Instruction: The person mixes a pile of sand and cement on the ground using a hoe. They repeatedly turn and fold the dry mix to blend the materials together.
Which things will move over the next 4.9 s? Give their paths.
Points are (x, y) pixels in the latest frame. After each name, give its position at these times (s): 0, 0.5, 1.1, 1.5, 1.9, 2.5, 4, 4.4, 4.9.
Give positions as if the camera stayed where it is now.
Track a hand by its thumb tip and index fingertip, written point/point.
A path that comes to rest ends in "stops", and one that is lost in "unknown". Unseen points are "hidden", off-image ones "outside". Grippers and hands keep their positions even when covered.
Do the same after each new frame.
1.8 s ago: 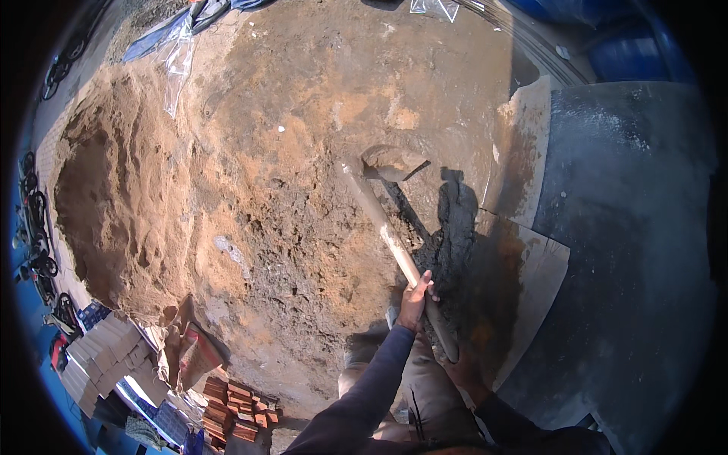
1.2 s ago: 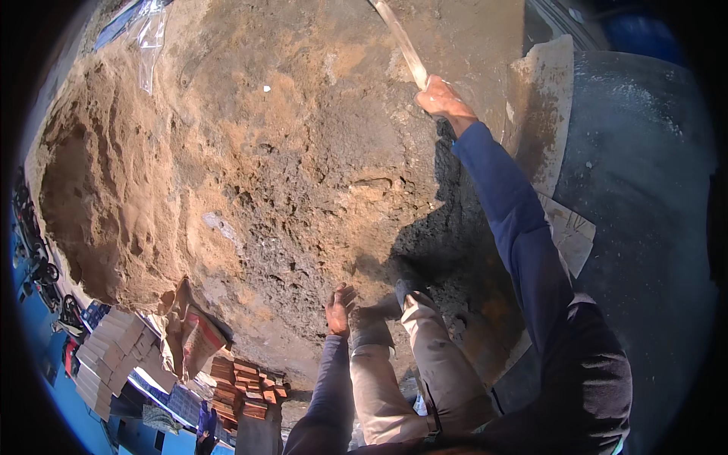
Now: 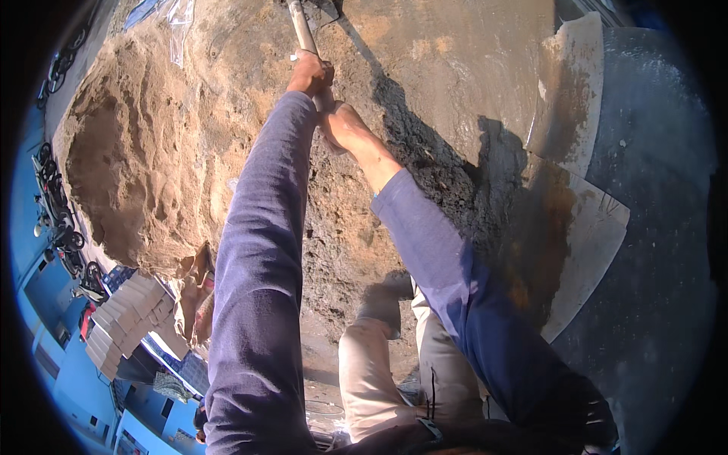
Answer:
wooden-handled hoe: (300, 23) (347, 182) (311, 12) (321, 78) (407, 255) (546, 12) (442, 199) (448, 88) (444, 37)
left hand: (312, 58)/(316, 69) (388, 215)/(379, 216) (350, 63)/(322, 55) (351, 111)/(344, 111) (457, 303)/(443, 296) (383, 220)/(380, 207) (460, 257)/(464, 255) (472, 196)/(454, 163) (334, 277)/(340, 272)
right hand: (309, 124)/(313, 131) (416, 333)/(424, 314) (362, 142)/(362, 136) (358, 225)/(368, 219) (473, 381)/(481, 373) (553, 82)/(564, 80) (459, 363)/(477, 346) (460, 281)/(475, 271) (456, 103)/(462, 95)

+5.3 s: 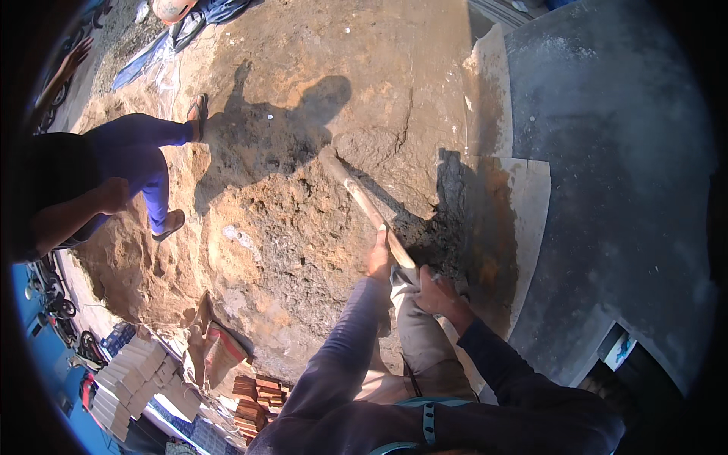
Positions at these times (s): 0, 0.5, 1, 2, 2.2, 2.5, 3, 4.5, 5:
wooden-handled hoe: (359, 197) (340, 165) (335, 201) (301, 273) (347, 305) (273, 228) (355, 283) (381, 289) (424, 279)
left hand: (383, 228)/(394, 233) (368, 175)/(367, 181) (358, 206)/(356, 211) (325, 268)/(331, 273) (395, 299)/(400, 301) (311, 228)/(314, 230) (390, 288)/(393, 292) (399, 284)/(403, 292) (401, 305)/(386, 295)
right hand: (415, 292)/(425, 276) (416, 268)/(422, 256) (397, 280)/(401, 266) (394, 323)/(393, 306) (468, 343)/(471, 325) (399, 284)/(397, 266) (446, 355)/(452, 341) (461, 359)/(463, 343) (493, 373)/(496, 356)

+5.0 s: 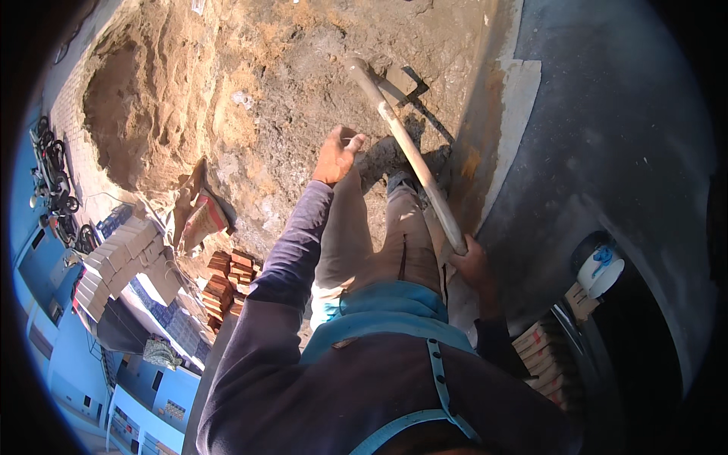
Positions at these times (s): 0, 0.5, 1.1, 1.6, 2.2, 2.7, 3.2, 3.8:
wooden-handled hoe: (395, 125) (458, 107) (441, 94) (441, 88) (433, 75) (443, 76) (443, 75) (433, 88)
left hand: (363, 135)/(354, 131) (277, 214)/(278, 214) (253, 175)/(261, 173) (257, 184)/(263, 181) (274, 218)/(279, 219) (265, 197)/(271, 197) (287, 203)/(290, 205) (291, 221)/(297, 216)
right hand: (451, 254)/(459, 239) (472, 159)/(482, 169) (449, 121)/(457, 127) (451, 113)/(453, 117) (441, 89)/(446, 95) (450, 97)/(453, 105) (447, 100)/(451, 109) (430, 85)/(434, 97)

